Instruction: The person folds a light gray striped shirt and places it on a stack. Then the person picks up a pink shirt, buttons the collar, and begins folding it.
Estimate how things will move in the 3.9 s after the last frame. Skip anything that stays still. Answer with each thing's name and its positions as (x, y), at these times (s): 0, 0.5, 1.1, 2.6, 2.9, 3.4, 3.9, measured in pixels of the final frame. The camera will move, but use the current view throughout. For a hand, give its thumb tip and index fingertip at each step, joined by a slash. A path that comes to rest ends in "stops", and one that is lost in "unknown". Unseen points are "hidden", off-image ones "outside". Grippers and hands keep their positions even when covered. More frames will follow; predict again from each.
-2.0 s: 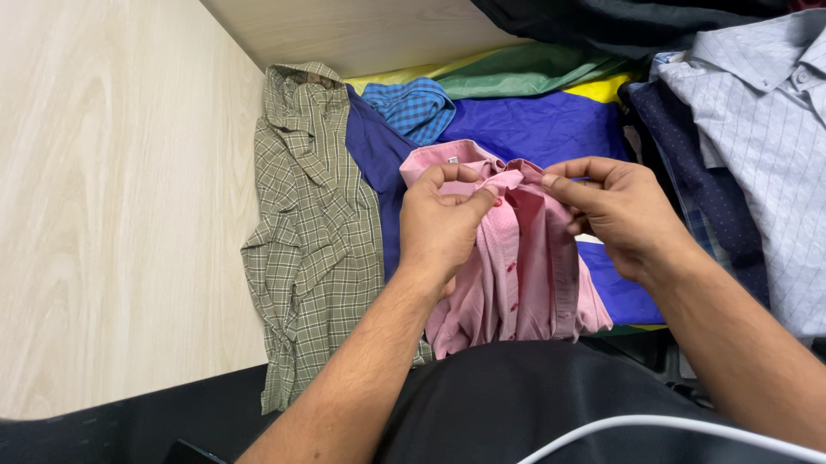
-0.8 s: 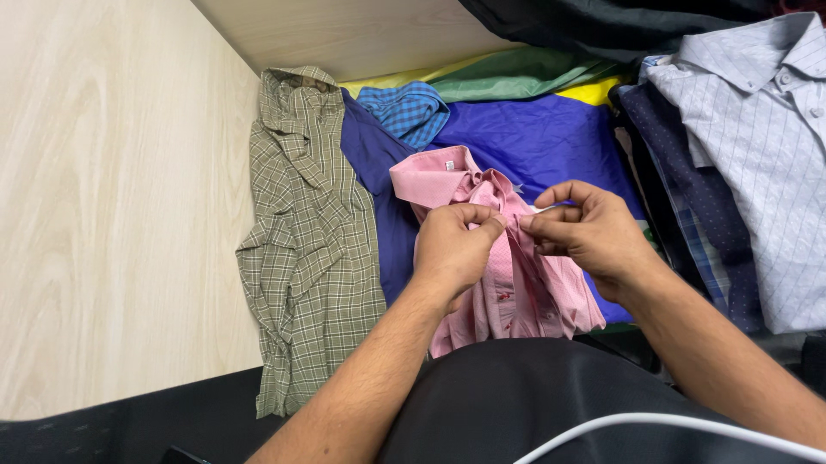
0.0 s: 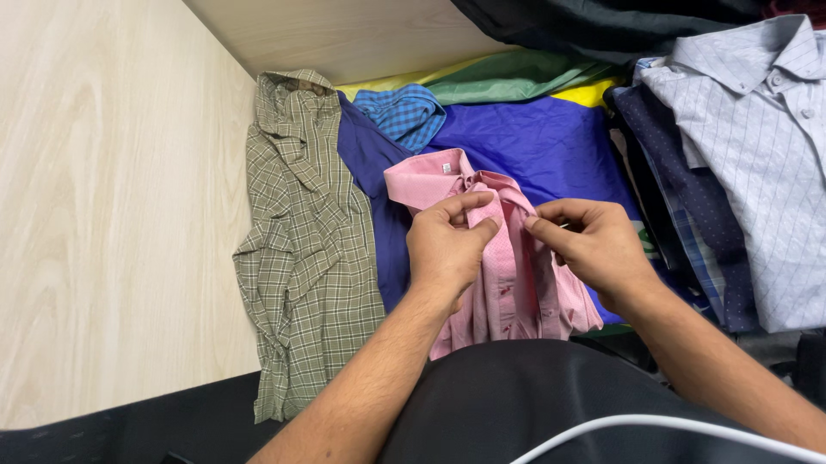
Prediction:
pink collared shirt: (501, 259) (505, 261) (500, 262) (495, 269) (489, 269) stops
left hand: (496, 223)/(491, 199) (507, 226)/(495, 193) (500, 231)/(492, 214) (496, 246)/(495, 232) (491, 240)/(492, 233) (488, 247)/(483, 231) (492, 230)/(476, 220)
right hand: (531, 225)/(526, 225) (522, 227)/(519, 227) (513, 234)/(509, 228) (511, 248)/(508, 241) (505, 247)/(505, 232) (502, 248)/(501, 241) (500, 260)/(506, 252)

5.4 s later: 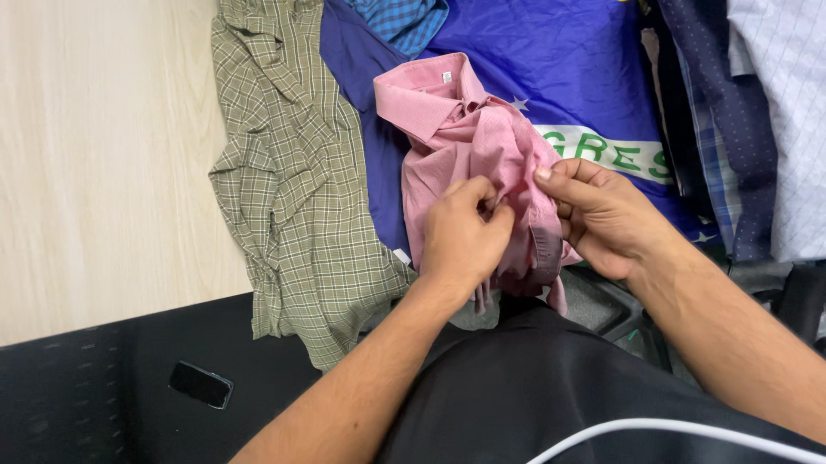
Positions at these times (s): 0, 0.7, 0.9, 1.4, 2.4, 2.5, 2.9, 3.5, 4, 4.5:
pink collared shirt: (503, 174) (521, 208) (523, 216) (514, 211) (511, 208) (510, 205) (523, 205) (515, 218) stops
left hand: (506, 201)/(493, 204) (514, 178)/(514, 179) (528, 184)/(519, 188) (519, 183)/(517, 186) (506, 170)/(509, 172) (506, 170)/(508, 156) (515, 175)/(512, 165) (529, 168)/(533, 156) (525, 169)/(526, 158) (518, 170)/(518, 159)
right hand: (540, 172)/(545, 181) (552, 170)/(566, 163) (552, 164)/(564, 155) (545, 166)/(558, 156) (525, 183)/(529, 175) (539, 171)/(537, 170) (554, 160)/(549, 167) (550, 157)/(541, 160) (550, 154)/(538, 159) (556, 158)/(546, 168)

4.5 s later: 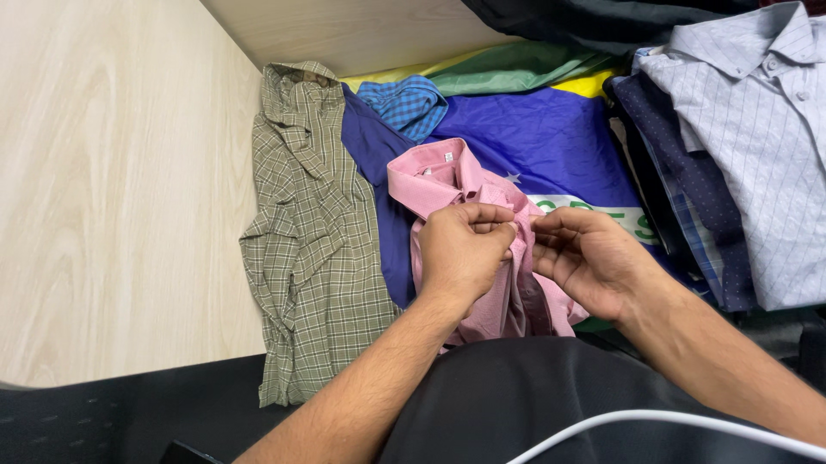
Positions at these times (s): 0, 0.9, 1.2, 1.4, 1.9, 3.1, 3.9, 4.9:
pink collared shirt: (510, 267) (519, 266) (518, 266) (514, 261) (512, 262) (508, 265) (503, 269) (504, 237)
left hand: (513, 225)/(512, 215) (521, 235)/(518, 229) (517, 241)/(514, 232) (511, 239)/(502, 232) (502, 240)/(478, 240) (502, 238)/(478, 233) (507, 219)/(481, 223) (481, 162)/(495, 160)
right hand: (546, 214)/(538, 222) (539, 232)/(534, 234) (536, 236)/(526, 238) (532, 238)/(521, 238) (525, 243)/(514, 241) (526, 246)/(514, 233) (524, 253)/(525, 243) (555, 165)/(554, 144)

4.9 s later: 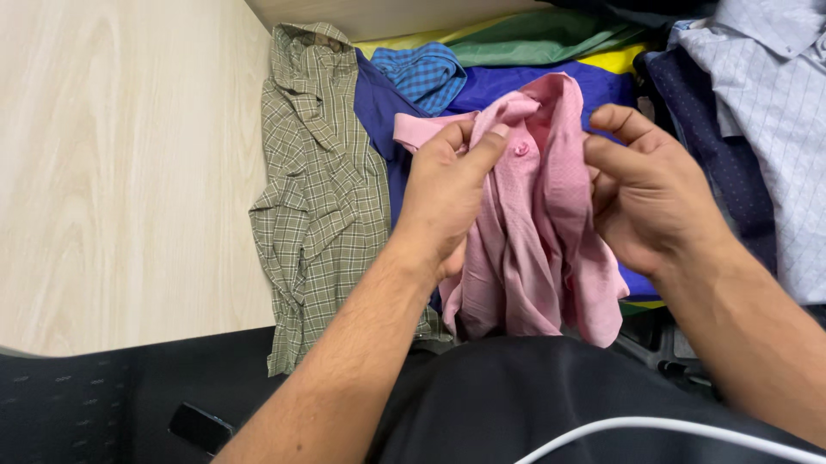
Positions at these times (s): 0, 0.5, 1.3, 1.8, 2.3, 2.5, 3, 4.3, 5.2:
pink collared shirt: (523, 213) (515, 217) (536, 225) (531, 227) (531, 226) (530, 228) (527, 232) (520, 239) (516, 221)
left hand: (503, 131)/(517, 130) (510, 145)/(499, 129) (539, 167)/(503, 133) (535, 170)/(504, 136) (533, 168)/(501, 139) (534, 174)/(504, 143) (529, 190)/(509, 161) (514, 204)/(498, 187) (508, 166)/(492, 163)
right hand: (582, 137)/(583, 114) (545, 161)/(537, 160) (567, 162)/(558, 170) (557, 163)/(547, 172) (555, 175)/(545, 174) (565, 180)/(552, 179) (550, 199)/(545, 189) (540, 208)/(527, 196) (571, 175)/(562, 179)

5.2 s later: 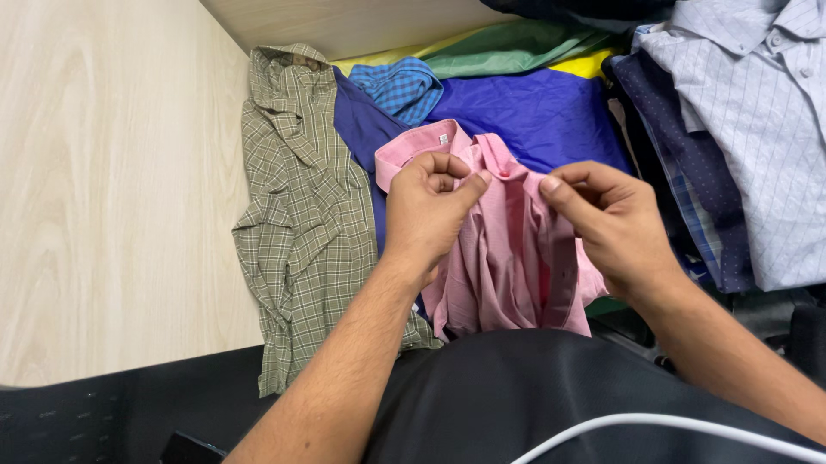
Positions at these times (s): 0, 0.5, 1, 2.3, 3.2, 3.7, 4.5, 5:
pink collared shirt: (497, 232) (494, 237) (522, 244) (506, 239) (494, 245) (503, 251) (493, 240) (505, 252)
left hand: (487, 180)/(471, 177) (463, 189)/(465, 175) (505, 204)/(479, 205) (491, 189)/(502, 185) (502, 194)/(504, 198) (508, 217)/(499, 215) (493, 198)/(485, 198) (502, 218)/(495, 216)
right hand: (547, 186)/(539, 189) (545, 196)/(551, 160) (542, 213)/(563, 205) (544, 179)/(538, 152) (525, 202)/(526, 184) (532, 197)/(535, 186) (536, 200)/(531, 204) (530, 201)/(524, 209)

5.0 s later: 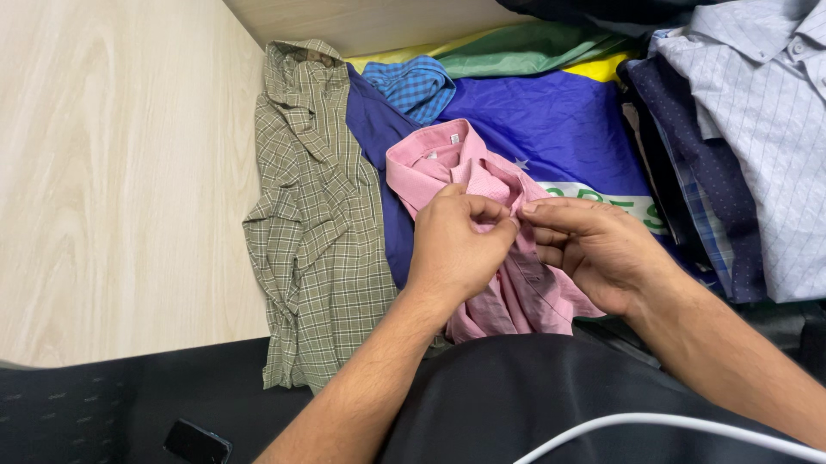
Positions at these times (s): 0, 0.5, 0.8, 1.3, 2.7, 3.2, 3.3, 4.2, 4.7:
left hand: (510, 224)/(503, 221) (508, 215)/(507, 214) (505, 218)/(513, 206) (515, 214)/(505, 191) (513, 227)/(507, 195) (510, 236)/(503, 224) (507, 238)/(504, 225) (502, 240)/(477, 231) (514, 234)/(481, 236)
right hand: (539, 207)/(532, 215) (537, 218)/(528, 206) (522, 227)/(526, 216) (538, 220)/(531, 218) (533, 228)/(526, 232) (528, 232)/(522, 239) (525, 234)/(521, 241) (518, 237)/(513, 234) (525, 246)/(531, 232)

